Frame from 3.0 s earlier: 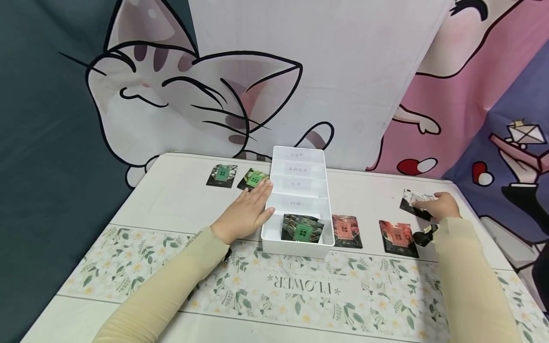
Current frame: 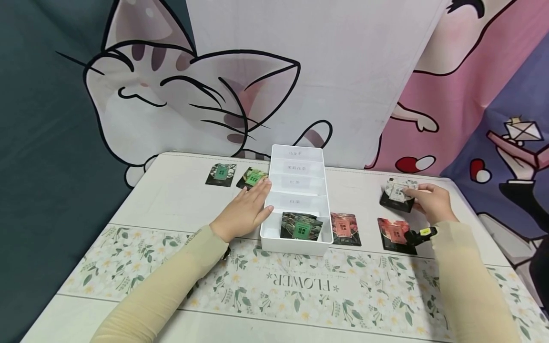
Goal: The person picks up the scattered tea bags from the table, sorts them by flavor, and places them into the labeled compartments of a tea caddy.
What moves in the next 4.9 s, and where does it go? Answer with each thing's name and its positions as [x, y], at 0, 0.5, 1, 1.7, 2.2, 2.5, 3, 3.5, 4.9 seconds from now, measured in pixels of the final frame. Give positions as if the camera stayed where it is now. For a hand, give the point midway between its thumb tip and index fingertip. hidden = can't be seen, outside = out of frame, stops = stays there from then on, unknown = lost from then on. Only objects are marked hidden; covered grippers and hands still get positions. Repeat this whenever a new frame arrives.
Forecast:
white and black tea bag: [399, 194] [391, 191] [386, 187] [376, 183] [368, 179] [362, 177] [351, 177] [339, 178] [313, 195]
right hand: [409, 190] [403, 186] [398, 182] [391, 178] [382, 174] [376, 173] [365, 173] [354, 172] [318, 182]

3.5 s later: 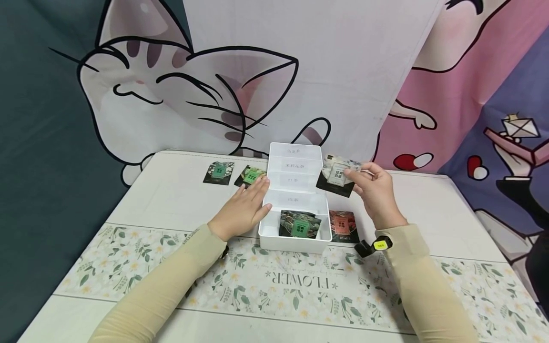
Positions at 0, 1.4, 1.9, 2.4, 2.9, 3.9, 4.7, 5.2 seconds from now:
white and black tea bag: [338, 176] [311, 193] [311, 195] [303, 197] [302, 199] stops
right hand: [353, 170] [317, 180] [315, 182] [310, 189] [307, 194] [309, 195] [317, 189] [331, 185]

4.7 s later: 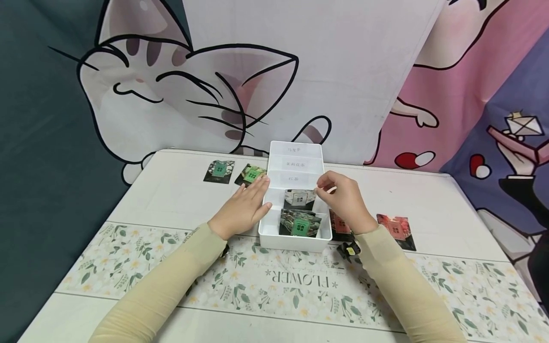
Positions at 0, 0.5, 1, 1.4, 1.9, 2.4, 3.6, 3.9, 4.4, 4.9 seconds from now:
red and black tea bag: [341, 226] [341, 226] [341, 226] [341, 226] [341, 226] [343, 224] [341, 224] [342, 222] [343, 216] [341, 208]
right hand: [317, 188] [332, 184] [346, 187] [350, 193] [352, 207] [350, 214] [342, 213] [342, 210] [344, 204] [347, 197]

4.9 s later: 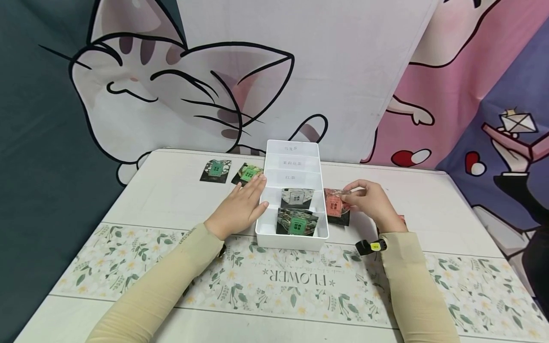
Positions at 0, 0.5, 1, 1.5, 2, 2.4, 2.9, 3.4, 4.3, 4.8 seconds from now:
red and black tea bag: [337, 207] [337, 201] [339, 195] [342, 189] [342, 186] [342, 182] [341, 174] [331, 166] [313, 164] [306, 171]
right hand: [344, 196] [346, 191] [349, 186] [354, 180] [356, 177] [358, 173] [358, 166] [347, 158] [325, 153] [316, 160]

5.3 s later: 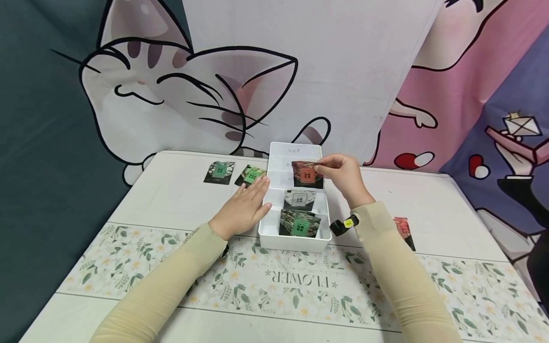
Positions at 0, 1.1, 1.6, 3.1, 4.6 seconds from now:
right hand: [315, 165] [313, 170] [310, 175] [311, 173] [340, 180]

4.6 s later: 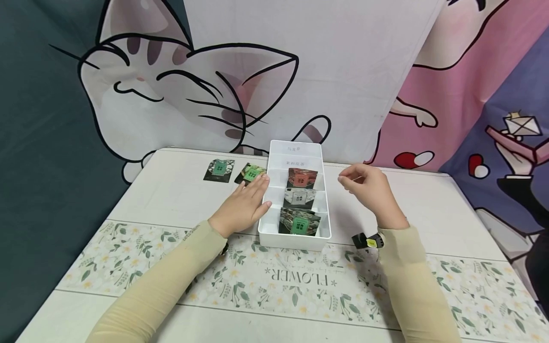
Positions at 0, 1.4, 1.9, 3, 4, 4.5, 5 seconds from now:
red and black tea bag: [400, 227] [400, 227] [400, 227] [393, 229] [392, 229] [390, 229] [385, 222]
right hand: [341, 178] [389, 197] [398, 205] [400, 220] [398, 223] [397, 224] [393, 216]

